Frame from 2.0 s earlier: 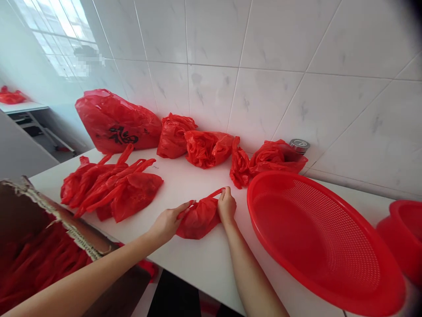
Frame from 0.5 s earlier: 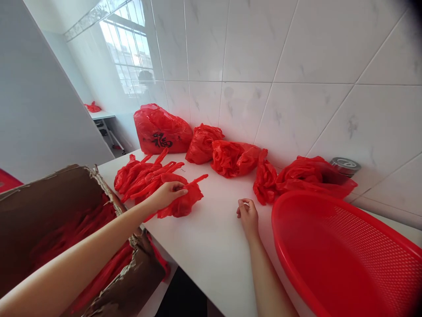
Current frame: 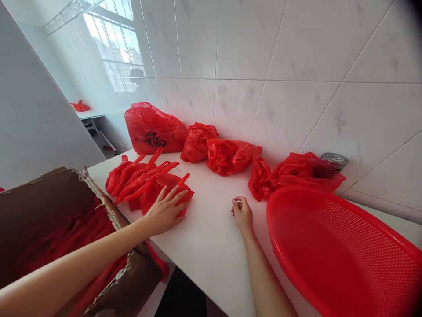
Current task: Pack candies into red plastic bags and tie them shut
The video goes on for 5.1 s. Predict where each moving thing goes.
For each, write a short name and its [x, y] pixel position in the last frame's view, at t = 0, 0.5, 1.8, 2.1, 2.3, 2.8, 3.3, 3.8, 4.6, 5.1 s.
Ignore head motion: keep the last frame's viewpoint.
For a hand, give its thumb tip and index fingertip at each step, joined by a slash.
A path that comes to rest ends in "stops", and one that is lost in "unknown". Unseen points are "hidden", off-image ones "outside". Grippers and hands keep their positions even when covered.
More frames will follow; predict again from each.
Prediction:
red plastic colander basket: [344, 255] [344, 255] [412, 280] outside stops
red plastic colander basket: outside outside hidden outside outside [358, 256] [363, 243] stops
red plastic bag: [260, 178] [260, 178] [260, 178] [260, 178] [260, 178] [242, 174] [216, 224] [230, 250] [225, 244] [245, 234]
left hand: [182, 211]/[188, 199] [183, 206]/[188, 193] [290, 220]/[300, 221] [326, 265]/[324, 251] unknown

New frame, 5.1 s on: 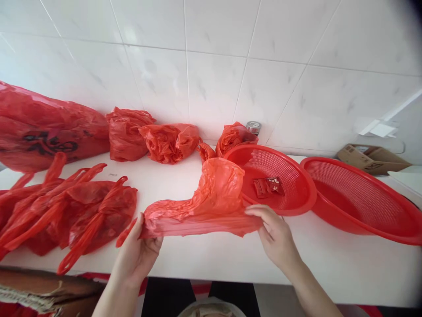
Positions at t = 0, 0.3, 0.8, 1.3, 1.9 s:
red plastic bag: [204, 210] [215, 211] [224, 228] [222, 238] [218, 256]
left hand: [148, 215]/[152, 212] [147, 223]/[155, 217] [198, 249]/[193, 226] [184, 261]/[183, 261] [187, 235]/[184, 234]
right hand: [260, 229]/[241, 216] [265, 207]/[265, 203] [253, 200]/[253, 198] [264, 222]/[259, 215] [240, 273]/[224, 279]

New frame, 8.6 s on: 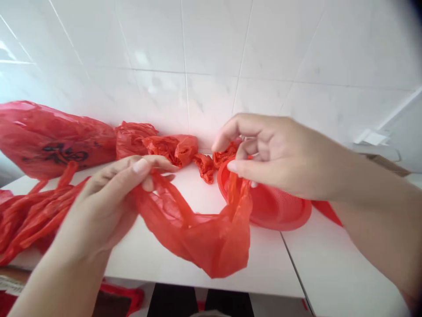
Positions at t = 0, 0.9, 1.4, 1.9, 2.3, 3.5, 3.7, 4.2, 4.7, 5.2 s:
red plastic bag: [201, 233] [163, 223] [177, 225] [181, 207] [176, 213] [179, 214] [176, 219] [177, 216] [171, 226] [127, 233]
left hand: [155, 165]/[161, 182] [174, 181]/[179, 191] [169, 186]/[178, 182] [156, 221]/[162, 226] [157, 207]/[166, 210] [164, 210]/[173, 198] [160, 209]/[165, 212] [158, 210]/[157, 195] [165, 210]/[165, 215] [118, 223]/[114, 225]
right hand: [236, 162]/[226, 152] [182, 200]/[178, 194] [181, 179]/[173, 185] [197, 171]/[197, 180] [195, 175]/[193, 182] [192, 192]/[194, 194] [197, 188]/[198, 191] [201, 185]/[201, 189] [208, 183]/[208, 184] [204, 186]/[205, 185]

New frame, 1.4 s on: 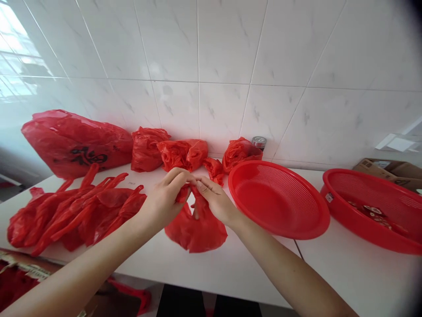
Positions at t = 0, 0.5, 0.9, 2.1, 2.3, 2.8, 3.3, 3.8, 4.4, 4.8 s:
red plastic bag: [196, 225] [195, 208] [189, 214] [190, 216] [187, 220] [189, 218] [184, 227] [142, 232] [144, 217] [141, 225]
left hand: [186, 187]/[194, 184] [172, 221]/[176, 226] [173, 207]/[180, 210] [176, 211]/[184, 200] [172, 210]/[177, 213] [172, 210]/[170, 196] [178, 211]/[177, 216] [133, 222]/[130, 223] [132, 204]/[130, 196] [131, 213]/[126, 200]
right hand: [198, 181]/[189, 186] [209, 174]/[209, 182] [206, 178]/[204, 184] [202, 195]/[205, 197] [208, 190]/[208, 193] [212, 188]/[212, 191] [218, 186]/[219, 187] [215, 188]/[216, 188] stops

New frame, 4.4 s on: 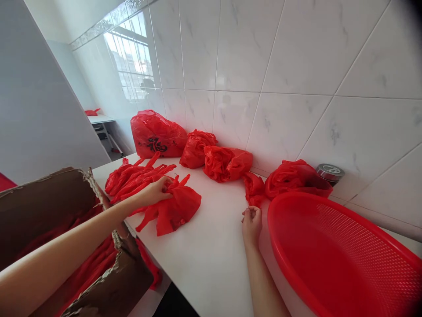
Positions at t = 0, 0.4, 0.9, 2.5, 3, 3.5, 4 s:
red plastic colander basket: outside outside outside [343, 282] [352, 262] stops
red plastic bag: [253, 188] [253, 188] [253, 188] [249, 184] [246, 202] [232, 249] [223, 270]
left hand: [172, 193]/[172, 185] [169, 200]/[169, 187] [223, 214]/[228, 197] [243, 207]/[246, 200] [233, 215]/[233, 215] [201, 265]/[211, 266] [207, 274]/[211, 263]
right hand: [249, 208]/[249, 209] [248, 209]/[249, 209] [238, 221]/[235, 211] outside [332, 306]/[324, 281] [237, 222]/[232, 217] [232, 262]/[236, 262]

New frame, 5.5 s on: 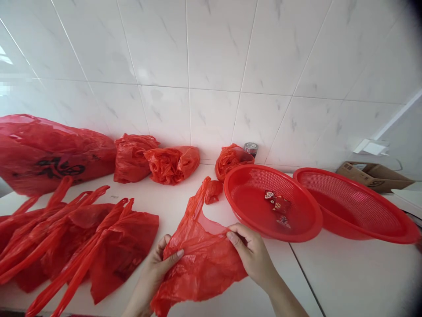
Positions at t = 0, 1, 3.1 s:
red plastic bag: [198, 260] [211, 273] [231, 264]
left hand: [182, 249]/[172, 248] [174, 252]/[178, 249] [187, 237]/[196, 224]

